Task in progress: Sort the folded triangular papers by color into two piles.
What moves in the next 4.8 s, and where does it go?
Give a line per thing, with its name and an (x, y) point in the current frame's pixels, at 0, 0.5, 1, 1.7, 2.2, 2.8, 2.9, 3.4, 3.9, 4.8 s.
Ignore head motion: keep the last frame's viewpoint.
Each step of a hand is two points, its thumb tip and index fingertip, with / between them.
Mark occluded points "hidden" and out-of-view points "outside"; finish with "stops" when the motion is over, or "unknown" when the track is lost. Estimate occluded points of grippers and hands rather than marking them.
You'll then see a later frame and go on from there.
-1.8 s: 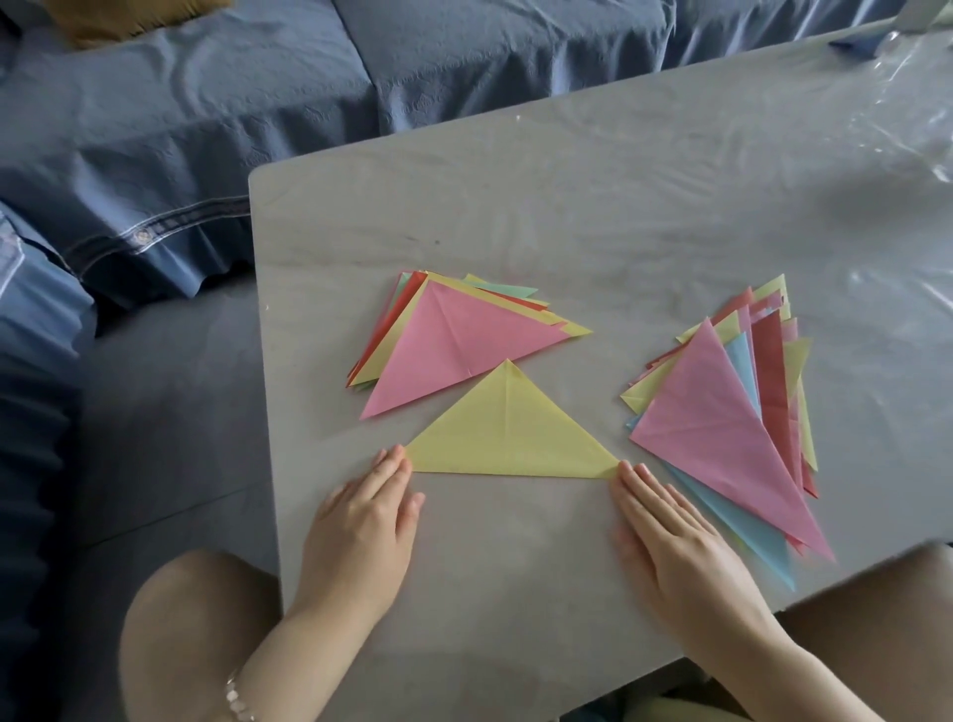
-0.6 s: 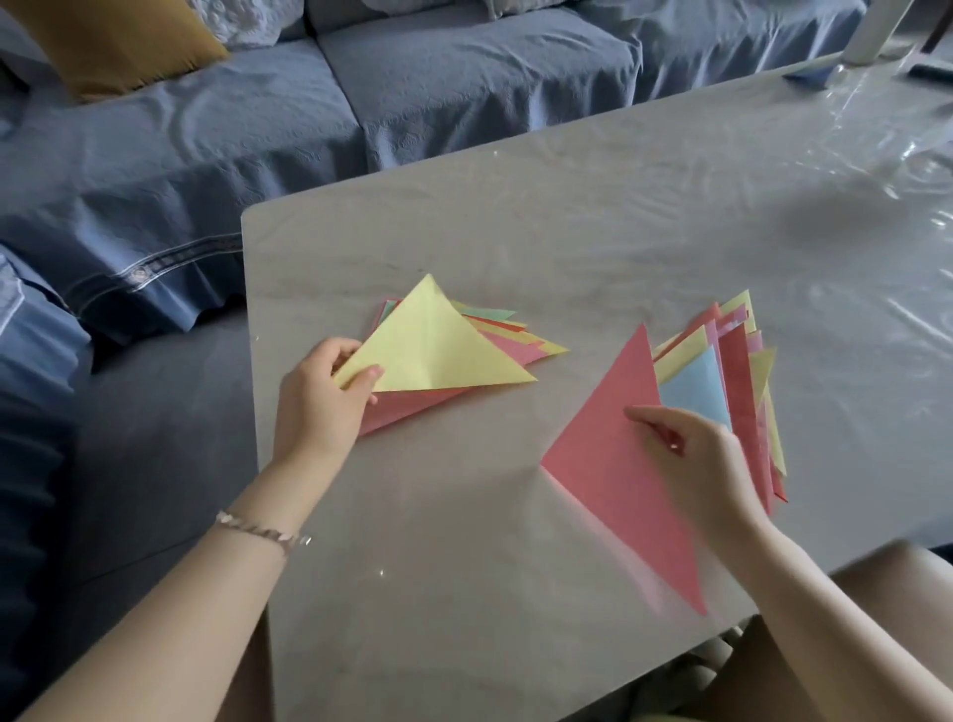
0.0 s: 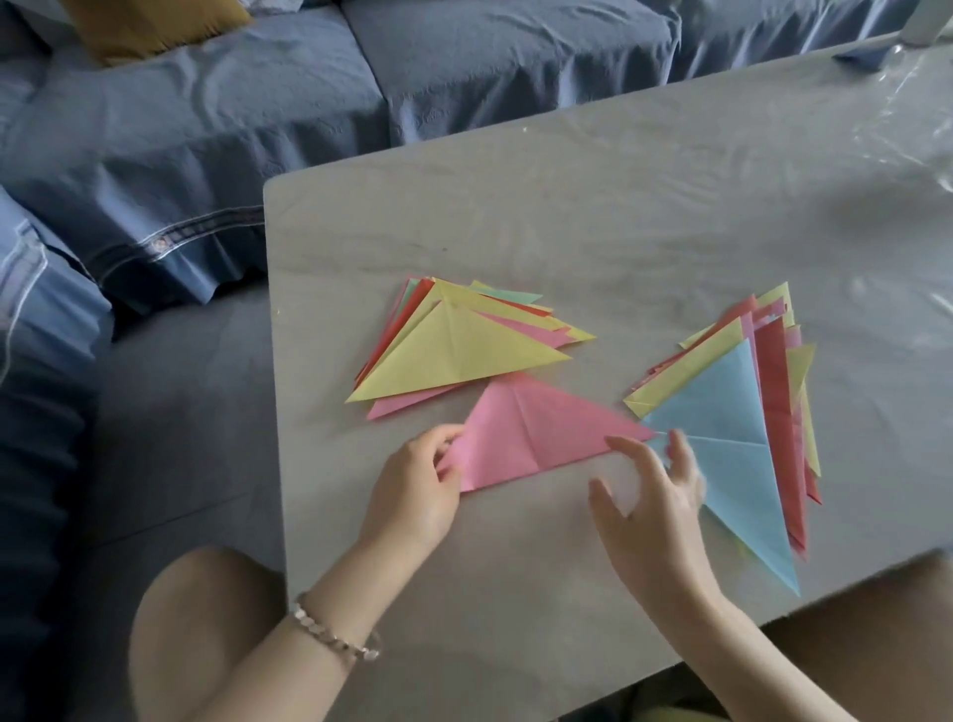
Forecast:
pink paper triangle: (527, 432) (513, 422) (514, 425) (509, 419) (493, 360) (459, 334) stops
blue paper triangle: (724, 442) (724, 442) (724, 442) (724, 442) (690, 443) (542, 428) (520, 433) (515, 428) (515, 428) (516, 354)
yellow paper triangle: (685, 369) (685, 369) (685, 369) (685, 369) (685, 369) (685, 369) (685, 369) (685, 369) (685, 369) (716, 396)
left hand: (453, 462)/(468, 427) (479, 503)/(492, 471) (409, 499)/(410, 481) (471, 464)/(432, 441) (419, 393)/(420, 389) (509, 473)/(478, 422) (469, 455)/(465, 409) (501, 485)/(496, 488) (444, 488)/(429, 496) (444, 371)/(432, 381)
right hand: (590, 480)/(588, 439) (524, 482)/(522, 464) (591, 473)/(586, 464) (700, 436)/(736, 393) (702, 413)/(691, 394) (565, 466)/(565, 421) (588, 477)/(578, 441) (545, 479)/(547, 467) (631, 466)/(626, 457) (734, 400)/(752, 343)

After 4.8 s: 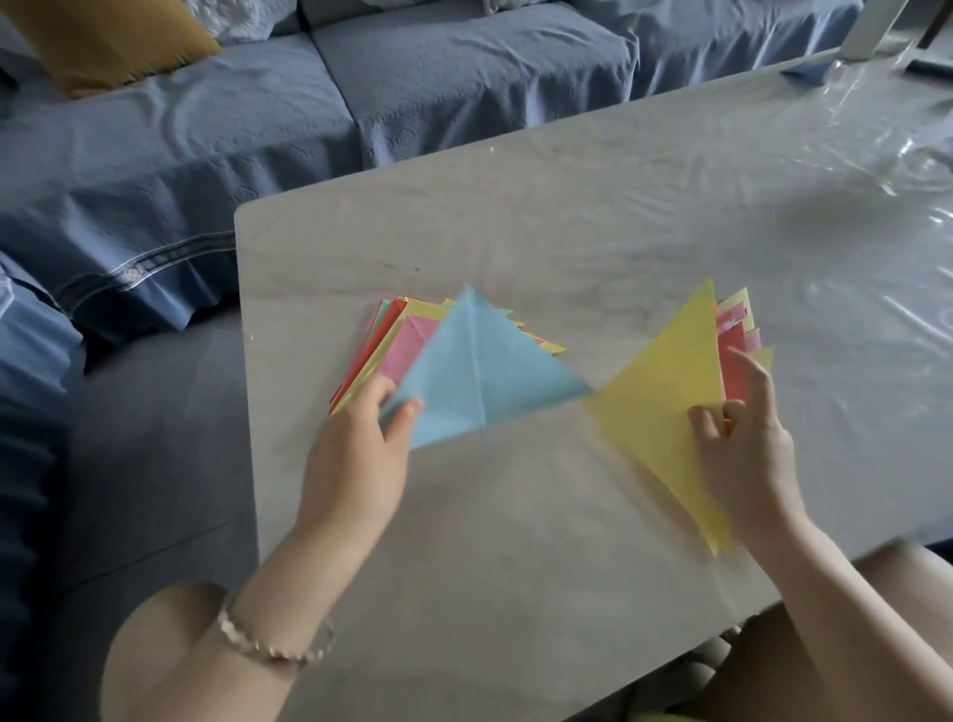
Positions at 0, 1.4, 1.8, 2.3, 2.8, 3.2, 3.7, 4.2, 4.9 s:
blue paper triangle: (479, 372) (413, 378) stops
yellow paper triangle: (670, 405) (499, 468) (506, 464) (512, 458) (516, 456) (429, 338) (424, 397) stops
pink paper triangle: (685, 407) (685, 407) (685, 407) (677, 397) (678, 398) (612, 448) (504, 451) (509, 456) (506, 449)
red paper triangle: (733, 365) (733, 365) (733, 365) (733, 365) (733, 365) (733, 365) (733, 365) (733, 365) (699, 398)
left hand: (413, 391)/(402, 402) (430, 577)/(444, 572) (484, 521)/(448, 489) (495, 515)/(439, 483) (488, 515)/(455, 482) (386, 360)/(368, 352) (506, 507)/(511, 479) (468, 515)/(472, 518) (481, 494)/(429, 460)
right hand: (697, 405)/(710, 349) (614, 470)/(611, 452) (672, 421)/(678, 392) (659, 422)/(716, 370) (679, 423)/(677, 385) (632, 449)/(622, 411) (558, 480)/(537, 461) (588, 497)/(589, 485) (675, 423)/(735, 383)

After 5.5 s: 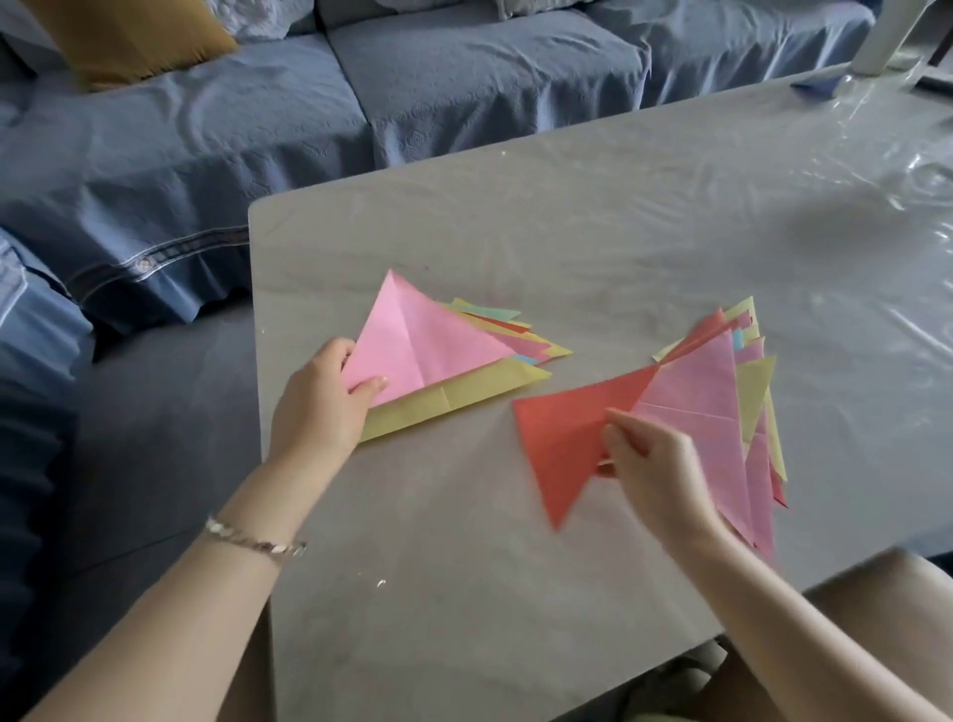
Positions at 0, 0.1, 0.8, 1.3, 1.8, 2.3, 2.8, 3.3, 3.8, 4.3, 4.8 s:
pink paper triangle: (414, 342) (419, 352) (372, 373) stops
red paper triangle: (570, 436) (527, 434) (497, 446) (497, 446) (503, 436) (463, 346) (439, 371) stops
pink paper triangle: (703, 414) (703, 414) (703, 414) (703, 414) (696, 405) (661, 413) (483, 453) (588, 489) stops
yellow paper triangle: (753, 387) (753, 387) (753, 387) (753, 387) (753, 387) (753, 387) (753, 387) (753, 387) (706, 417) (574, 442) (479, 448)
left hand: (380, 374)/(360, 361) (381, 391)/(358, 355) (446, 522)/(450, 509) (454, 494)/(417, 477) (479, 501)/(431, 477) (411, 381)/(384, 358) (530, 523)/(517, 463) (460, 552)/(413, 497) (511, 519)/(508, 485) (555, 494)/(527, 441) (497, 500)/(483, 470)
right hand: (613, 428)/(597, 417) (547, 451)/(543, 425) (612, 465)/(615, 454) (642, 445)/(636, 443) (677, 423)/(733, 385) (677, 413)/(679, 369) (546, 475)/(533, 455) (594, 511)/(615, 465) (671, 440)/(741, 412) (579, 444)/(585, 412) (488, 547)/(489, 491)

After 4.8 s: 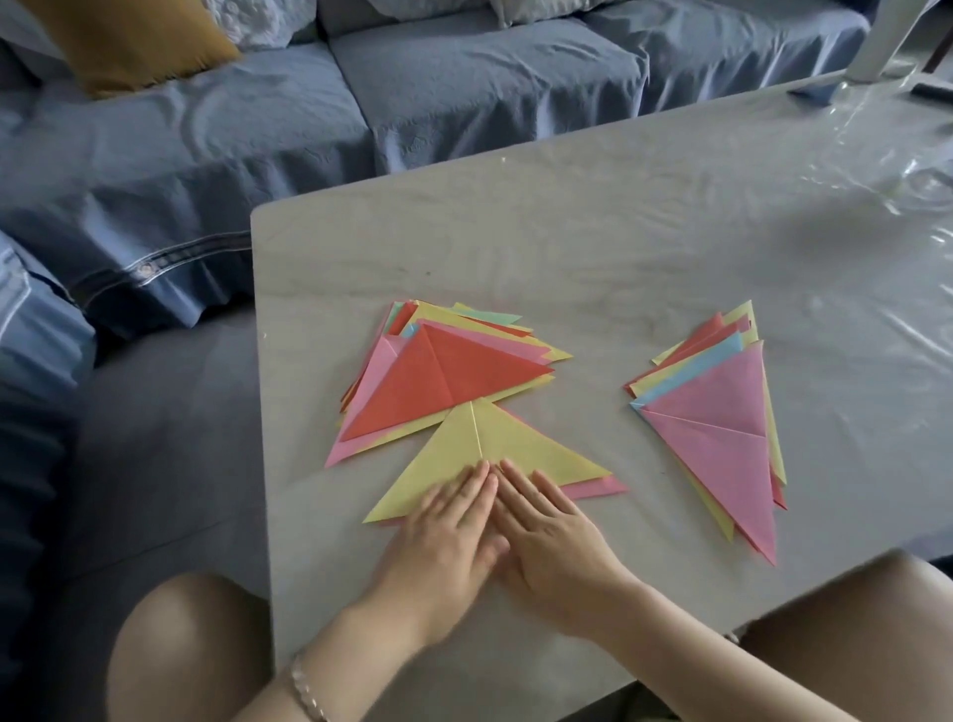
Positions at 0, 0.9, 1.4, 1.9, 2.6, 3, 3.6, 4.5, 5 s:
yellow paper triangle: (479, 451) (425, 458) stops
pink paper triangle: (722, 427) (708, 421) (715, 425) (546, 429) (490, 458) stops
blue paper triangle: (692, 369) (692, 369) (692, 369) (692, 369) (692, 369) (692, 369) (707, 418) (519, 427) (502, 440)
yellow paper triangle: hidden hidden hidden hidden hidden hidden (748, 340) (666, 412) (666, 412)
left hand: (498, 502)/(483, 473) (504, 511)/(487, 486) (512, 490)/(503, 452) (521, 475)/(493, 423) (472, 559)/(439, 495) (470, 508)/(436, 506) (476, 508)/(445, 517) (476, 513)/(506, 490) (481, 516)/(474, 482)
right hand: (488, 550)/(489, 494) (691, 432)/(745, 402) (735, 436)/(768, 404) (545, 456)/(608, 403) (549, 521)/(572, 486) (674, 425)/(692, 395) (726, 430)/(754, 402) (489, 490)/(488, 505) (479, 540)/(491, 497)

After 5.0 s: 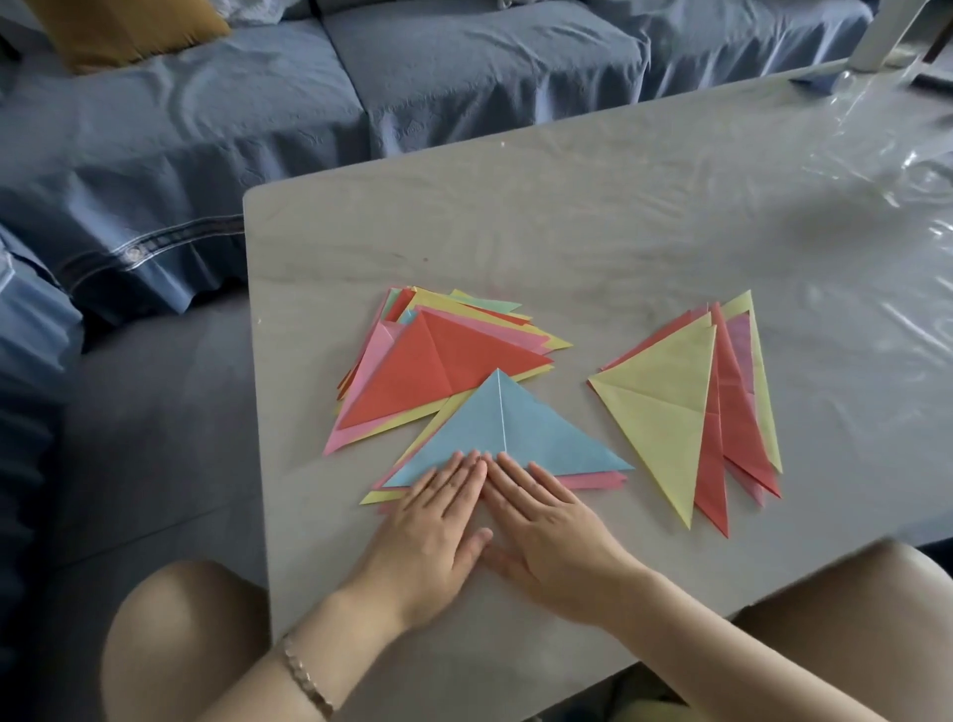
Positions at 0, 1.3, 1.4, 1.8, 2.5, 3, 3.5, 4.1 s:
blue paper triangle: (503, 429) (489, 392) (489, 392) (489, 392) hidden hidden hidden hidden
yellow paper triangle: (666, 402) (551, 420) (542, 426) (522, 433) (504, 427) stops
red paper triangle: (712, 473) (712, 473) (712, 473) (712, 473) (675, 385) (556, 424) (489, 433) (563, 477)
left hand: (481, 504)/(473, 470) (505, 463)/(491, 412) (483, 472)/(483, 433) (497, 513)/(477, 492) (467, 505)/(440, 503) (475, 453)/(450, 402) (490, 511)/(466, 479) (459, 493)/(437, 501)
right hand: (479, 528)/(490, 485) (517, 450)/(505, 467) (498, 466)/(480, 464) (532, 517)/(540, 478) (677, 409)/(723, 390) (552, 424)/(564, 391) (499, 502)/(498, 472) (669, 401)/(713, 377)

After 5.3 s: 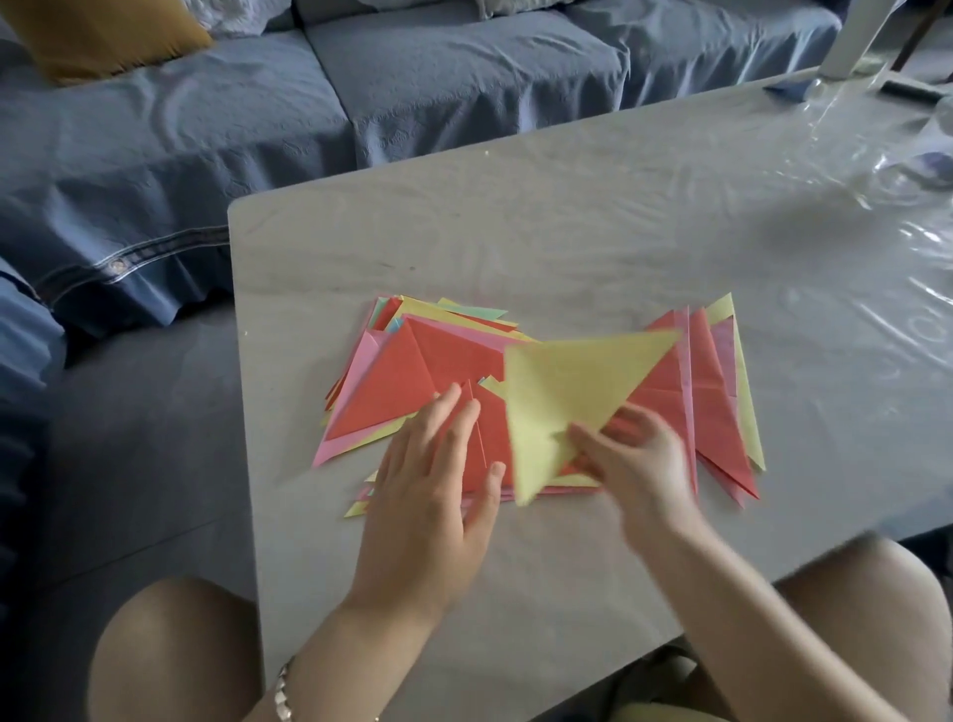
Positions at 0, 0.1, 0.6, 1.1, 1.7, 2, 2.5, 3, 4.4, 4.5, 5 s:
yellow paper triangle: (563, 395) (520, 422) (477, 438) (477, 438) (477, 438) (477, 438) (477, 438) (477, 438) hidden hidden hidden
red paper triangle: (663, 390) (663, 390) (663, 390) (663, 390) (662, 391) (680, 387) (472, 431) (471, 458) stops
pink paper triangle: (685, 380) (685, 380) (685, 380) (685, 380) (703, 336) (625, 352) (659, 380) (659, 380) (476, 425) (472, 418) (478, 425)
left hand: (495, 459)/(475, 399) (501, 474)/(483, 412) (416, 483)/(438, 470) (433, 531)/(399, 443) (456, 478)/(413, 465) (457, 482)/(420, 448) (477, 468)/(460, 435) (464, 518)/(434, 462) (420, 491)/(438, 449) (449, 485)/(457, 455) (435, 498)/(468, 477)
right hand: (563, 435)/(578, 413) (510, 459)/(533, 443) (494, 482)/(493, 451) (579, 478)/(584, 449) (681, 403)/(699, 395) (709, 387)/(719, 371) (476, 477)/(454, 459) (559, 521)/(543, 446) (506, 453)/(494, 441) (477, 481)/(476, 432) (599, 429)/(596, 419)

